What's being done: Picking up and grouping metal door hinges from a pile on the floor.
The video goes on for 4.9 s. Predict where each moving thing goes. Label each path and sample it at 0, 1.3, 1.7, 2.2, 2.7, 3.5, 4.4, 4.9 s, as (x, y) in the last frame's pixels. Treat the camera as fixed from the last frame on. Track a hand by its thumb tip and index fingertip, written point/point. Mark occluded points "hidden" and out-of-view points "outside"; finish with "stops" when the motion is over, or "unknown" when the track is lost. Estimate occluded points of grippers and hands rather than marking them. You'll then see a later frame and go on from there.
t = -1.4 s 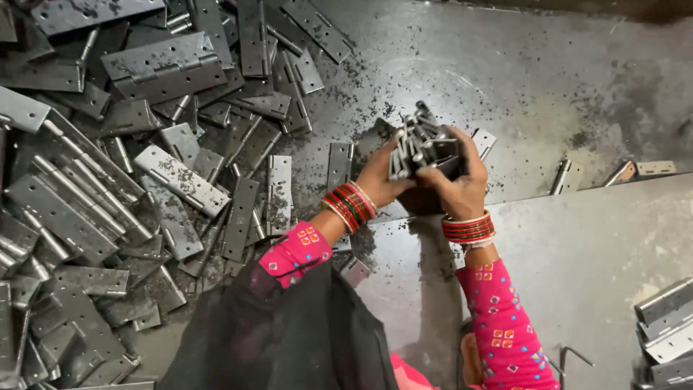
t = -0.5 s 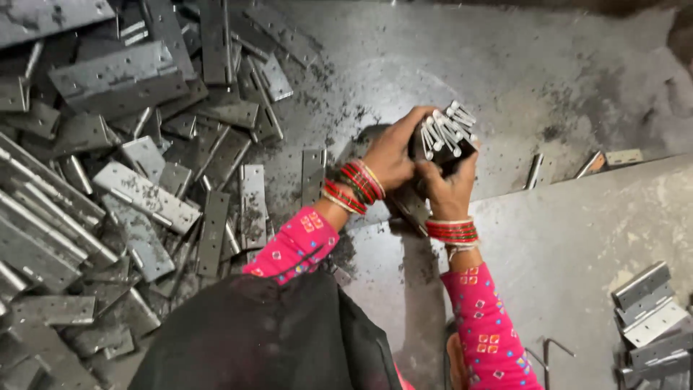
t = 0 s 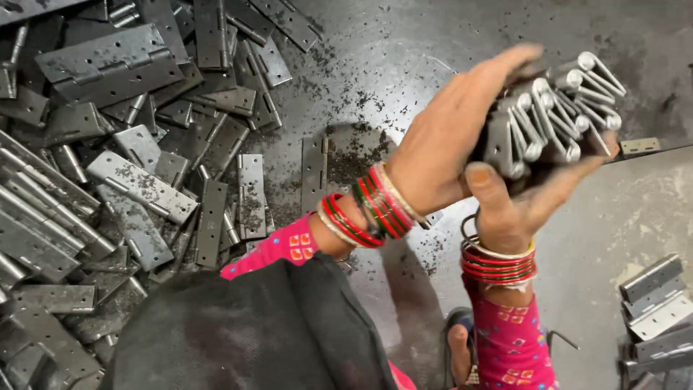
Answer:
bunch of steel hinges: (550, 119) outside hidden hidden hidden hidden hidden hidden
steel door hinge: (463, 149) (463, 149) (463, 149) (463, 149) (452, 137) hidden hidden hidden
steel door hinge: hidden (506, 211) (514, 206) (450, 214) hidden hidden hidden hidden
steel door hinge: (314, 173) (314, 173) (314, 173) (314, 173) (323, 149) hidden hidden hidden
steel door hinge: (337, 282) (337, 282) (337, 282) (337, 282) (337, 282) (311, 320) hidden hidden
bunch of steel hinges: hidden hidden hidden hidden hidden hidden (282, 200) (232, 202)
left hand: (506, 161)/(521, 59) outside (494, 227)/(520, 208) (428, 201)/(429, 199) (332, 167)/(314, 147) (305, 242)/(303, 236) (153, 220)/(117, 224) (220, 185)/(153, 166)
right hand: (465, 168)/(564, 113) outside (690, 288)/(684, 281) (504, 200)/(507, 194) (440, 143)/(462, 140) (316, 304)/(302, 287) (269, 193)/(277, 187) (249, 192)/(269, 184)

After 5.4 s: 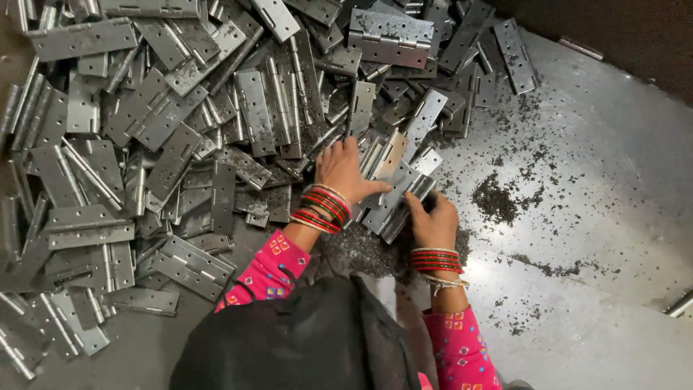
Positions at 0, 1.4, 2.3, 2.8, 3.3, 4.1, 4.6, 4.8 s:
bunch of steel hinges: (390, 186) (502, 199) (540, 181) (631, 191) (619, 231) outside (661, 238) outside
left hand: (388, 190)/(352, 146) (496, 264)/(461, 176) (507, 190)/(538, 157) (573, 201)/(603, 157) (590, 243)/(633, 200) (646, 262)/outside (603, 233)/(646, 196) (676, 248)/outside
right hand: (409, 194)/(418, 194) (451, 248)/(504, 210) (510, 196)/(555, 161) (585, 204)/(643, 174) (572, 232)/(623, 208) (611, 242)/outside (627, 235)/(653, 229) (689, 262)/outside

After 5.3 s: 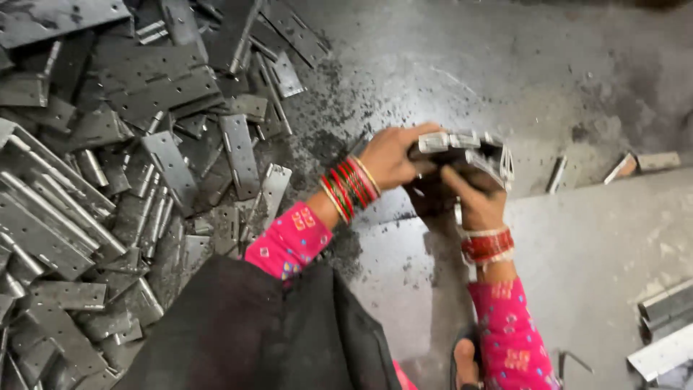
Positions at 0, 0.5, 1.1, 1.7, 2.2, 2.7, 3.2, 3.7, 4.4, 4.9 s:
bunch of steel hinges: (463, 160) (490, 158) (510, 160) (489, 131) (496, 207) (667, 284) hidden hidden hidden hidden
steel door hinge: hidden hidden (356, 148) (356, 148) (356, 148) (356, 148) (379, 130) (396, 143) (347, 188) (333, 213)
steel door hinge: (239, 156) (239, 156) (239, 156) (239, 156) (239, 156) (239, 156) (239, 156) (239, 156) (239, 156) (232, 114)
left hand: (432, 171)/(451, 137) (456, 187)/(482, 98) (445, 166)/(483, 127) (446, 159)/(458, 118) (495, 246)/(493, 203) (452, 201)/(456, 174) (371, 151)/(366, 124) (382, 136)/(378, 124) (332, 200)/(325, 179) (249, 125)/(214, 113)
right hand: (444, 176)/(457, 161) (449, 190)/(514, 126) (468, 170)/(500, 145) (462, 152)/(481, 131) (449, 192)/(423, 159) outside/(692, 259) outside (574, 204)/(569, 193) (345, 191)/(343, 180) (331, 183)/(328, 184)

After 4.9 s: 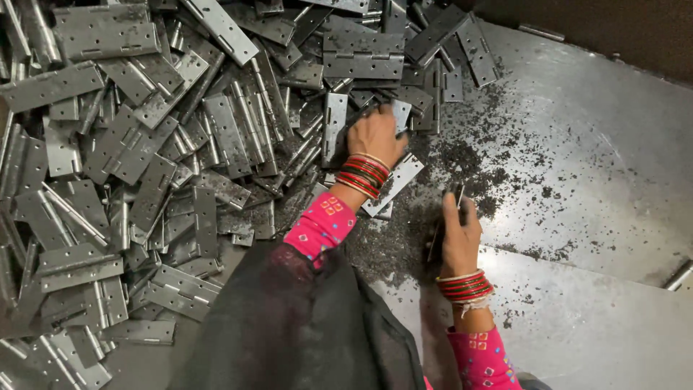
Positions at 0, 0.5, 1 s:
steel door hinge: (446, 222) (445, 228) (460, 225)
steel door hinge: (394, 121) (400, 117) (373, 121)
left hand: (401, 134)/(381, 117) (403, 129)/(386, 120) (379, 125)/(375, 119)
right hand: (456, 197)/(448, 199) (447, 202)/(444, 207) (466, 204)/(460, 208)

